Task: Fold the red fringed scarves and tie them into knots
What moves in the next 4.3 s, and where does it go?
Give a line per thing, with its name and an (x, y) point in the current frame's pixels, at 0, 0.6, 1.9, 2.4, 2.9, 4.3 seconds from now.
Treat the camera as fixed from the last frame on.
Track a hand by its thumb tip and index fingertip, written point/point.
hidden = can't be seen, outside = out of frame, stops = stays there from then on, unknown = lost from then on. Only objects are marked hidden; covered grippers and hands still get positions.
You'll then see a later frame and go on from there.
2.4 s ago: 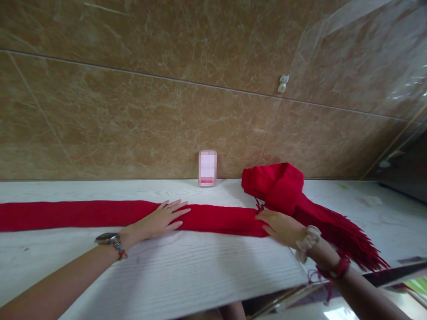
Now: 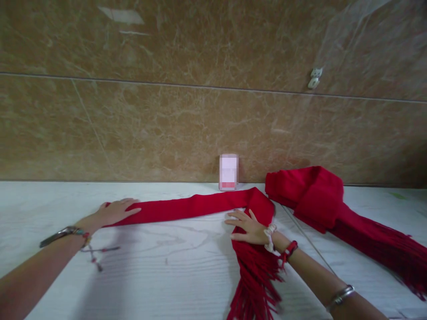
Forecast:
long red fringed scarf: (200, 205) (229, 203) (178, 178) (230, 203) (221, 212) (200, 211)
left hand: (140, 207)/(140, 203) (184, 179)/(184, 182) (50, 175)/(59, 163) (97, 207)/(108, 198) (125, 207)/(141, 197) (67, 211)/(83, 204)
right hand: (229, 242)/(223, 225) (190, 216)/(197, 178) (302, 173)/(305, 170) unknown

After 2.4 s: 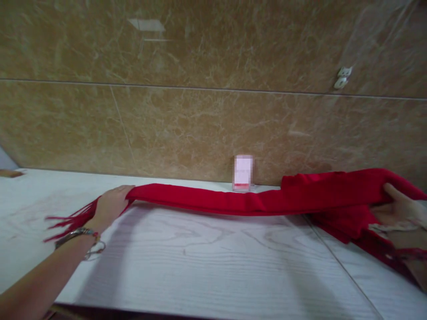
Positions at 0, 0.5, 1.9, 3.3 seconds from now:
long red fringed scarf: (244, 204) (234, 211) (214, 208) (197, 210)
left hand: (126, 197)/(134, 190) (148, 199)/(162, 191) (102, 198)/(113, 193) (149, 200)/(152, 189)

